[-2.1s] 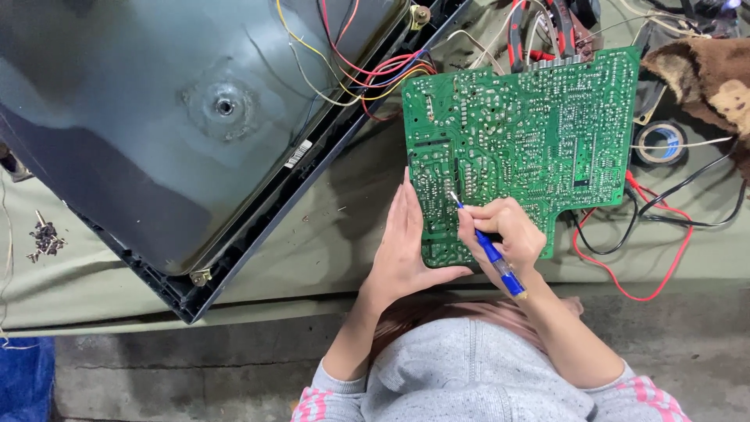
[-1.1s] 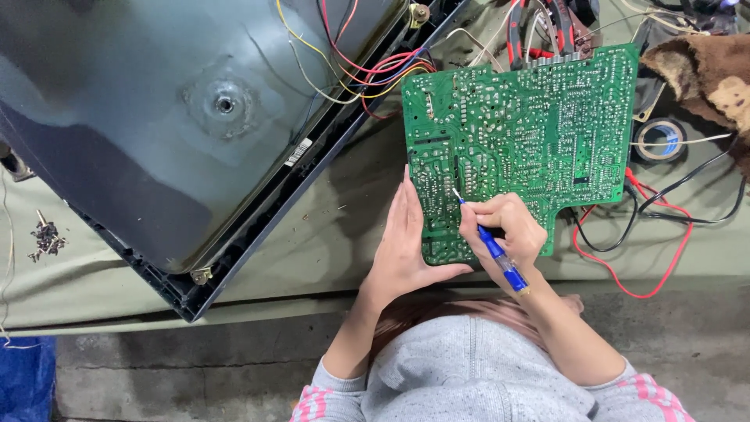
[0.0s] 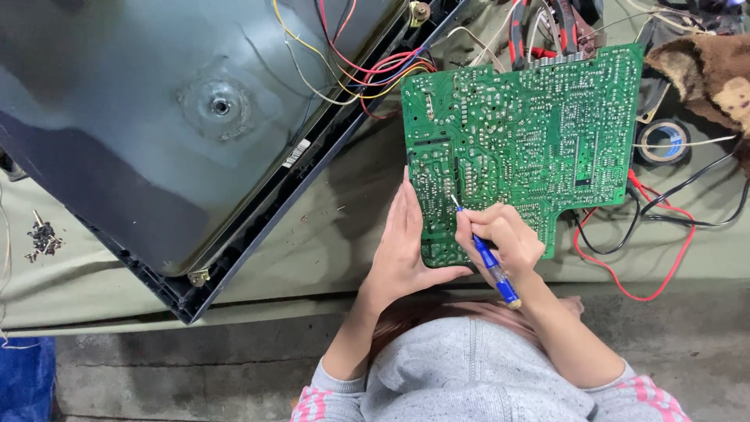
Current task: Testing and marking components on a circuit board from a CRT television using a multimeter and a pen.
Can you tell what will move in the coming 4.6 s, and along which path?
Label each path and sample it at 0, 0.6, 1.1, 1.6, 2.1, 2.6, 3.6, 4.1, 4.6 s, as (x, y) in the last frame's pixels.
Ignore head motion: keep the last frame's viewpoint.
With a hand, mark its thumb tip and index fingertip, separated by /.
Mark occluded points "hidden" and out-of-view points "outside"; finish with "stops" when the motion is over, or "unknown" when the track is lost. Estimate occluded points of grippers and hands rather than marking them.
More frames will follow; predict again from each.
blue pen-style tester screwdriver: (487, 257) (475, 258) (472, 257) (573, 265) outside (631, 151) (457, 241) (445, 262) (457, 253)
brown patterned cloth: (711, 76) (711, 76) (711, 76) (711, 76) outside outside (599, 198) (590, 218) (595, 209)
green circuit board: (518, 152) (516, 150) (516, 148) (517, 153) (520, 165) (523, 192) (509, 193) (507, 200) (508, 201)
left hand: (471, 273)/(406, 182) (465, 267)/(405, 179) (467, 265)/(407, 178) (469, 271)/(405, 178) (486, 277)/(417, 192) (482, 292)/(413, 219) (461, 285)/(404, 216) stops
right hand: (461, 217)/(475, 237) (454, 215)/(469, 237) (452, 216)/(464, 236) (566, 208)/(549, 220) (720, 74)/outside outside (468, 227)/(448, 213) (465, 236)/(457, 235) (469, 237)/(453, 219)

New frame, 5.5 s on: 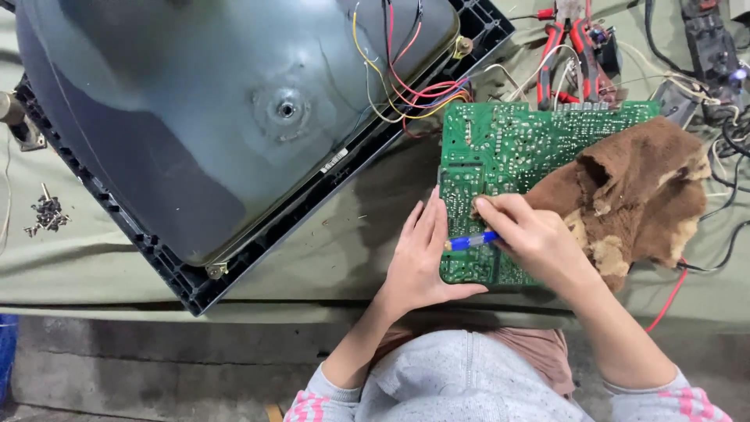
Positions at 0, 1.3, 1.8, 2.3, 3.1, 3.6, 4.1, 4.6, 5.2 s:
blue pen-style tester screwdriver: (478, 240) (481, 232) (484, 226) (481, 215) (488, 229) (488, 246) (488, 224) (492, 249) (473, 246)
brown patterned cloth: (630, 196) (636, 190) (630, 188) (622, 186) (627, 190) (628, 191) (623, 187) (619, 193) (613, 191)
right hand: (490, 227)/(479, 202) (499, 216)/(482, 198) (487, 221)/(481, 189) (490, 215)/(484, 195) (498, 229)/(487, 210) (497, 244)/(490, 229) (496, 222)/(489, 199) (495, 247)/(492, 228) (486, 229)/(483, 216)

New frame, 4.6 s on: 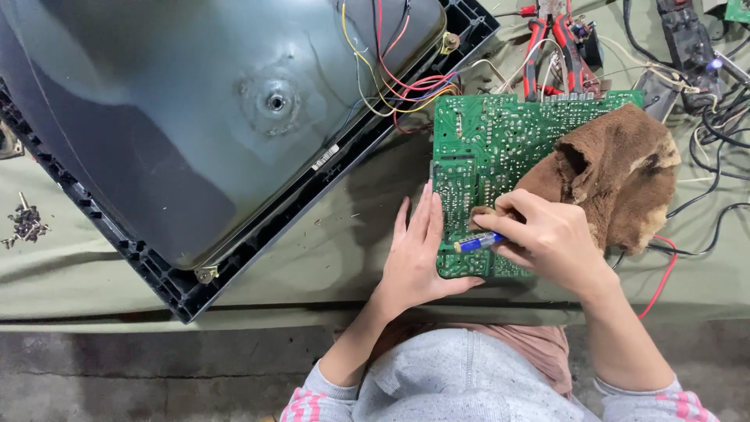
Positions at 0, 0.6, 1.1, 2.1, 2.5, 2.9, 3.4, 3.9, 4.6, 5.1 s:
blue pen-style tester screwdriver: (486, 240) (468, 237) (470, 253) (471, 242) (471, 242) (467, 257) (475, 246) (559, 222) (687, 184) (687, 164)
brown patterned cloth: (609, 176) (605, 176) (600, 183) (599, 184) (601, 183) (598, 186) (597, 184) (693, 170) (742, 116) (742, 116)
green circuit board: (536, 179) (534, 178) (535, 179) (537, 180) (535, 180) (538, 182) (537, 182) (540, 183) (543, 180) (543, 164)
left hand: (483, 277)/(438, 195) (483, 277)/(437, 195) (481, 277)/(438, 195) (481, 279)/(439, 195) (483, 279)/(437, 196) (482, 281)/(440, 197) (482, 282)/(439, 197) (491, 291)/(444, 199) (493, 280)/(445, 192) (497, 269)/(442, 175)
right hand: (490, 238)/(486, 219) (480, 219)/(476, 207) (478, 231)/(475, 222) (476, 235)/(469, 213) (479, 237)/(469, 214) (473, 247)/(470, 227) (479, 238)/(474, 217) outside/(745, 121) (665, 177)/(659, 161) (665, 160)/(653, 144)

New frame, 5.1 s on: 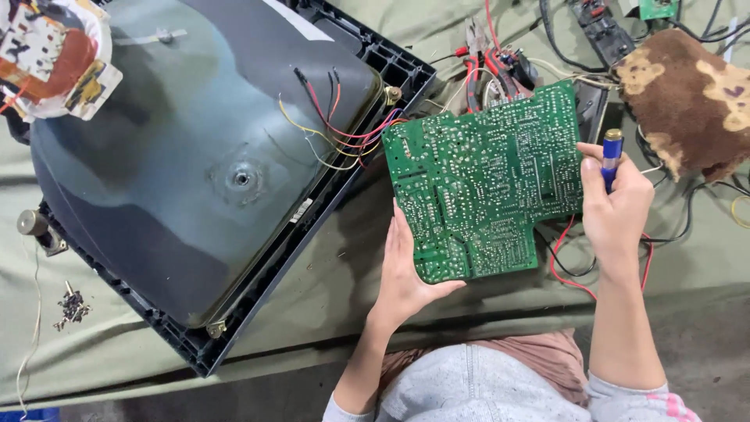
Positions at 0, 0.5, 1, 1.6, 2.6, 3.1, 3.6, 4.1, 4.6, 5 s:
blue pen-style tester screwdriver: (611, 162) (655, 122) (610, 117) (668, 141) (475, 262) (483, 261) stops
right hand: (591, 161)/(578, 148) (638, 122)/(629, 116) (597, 122)/(611, 142) (645, 116)/(629, 110) (446, 233)/(458, 242) (447, 231)/(465, 243) stops

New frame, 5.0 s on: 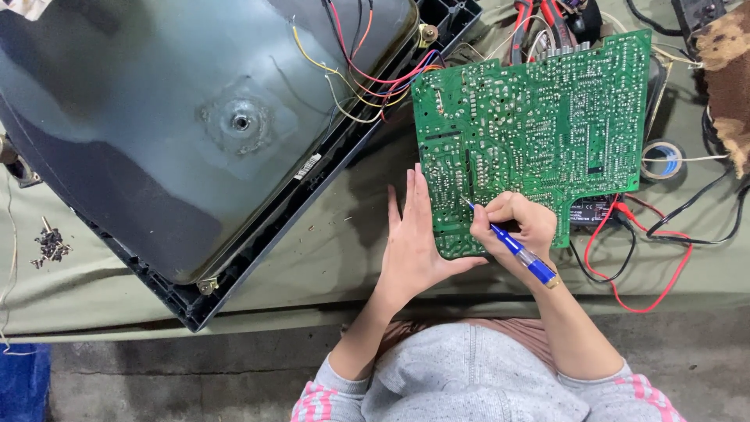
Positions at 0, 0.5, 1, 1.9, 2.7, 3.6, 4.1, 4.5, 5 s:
blue pen-style tester screwdriver: (513, 245) (511, 245) (511, 246) (509, 244) (512, 245) (521, 235) (526, 229) (523, 231) (519, 236)
right hand: (474, 207)/(493, 223) (473, 206)/(492, 222) (473, 208)/(492, 222) (473, 208)/(490, 222) (476, 207)/(493, 223) (481, 199)/(499, 218) (482, 194)/(496, 214) (476, 196)/(495, 218) (476, 200)/(493, 225)

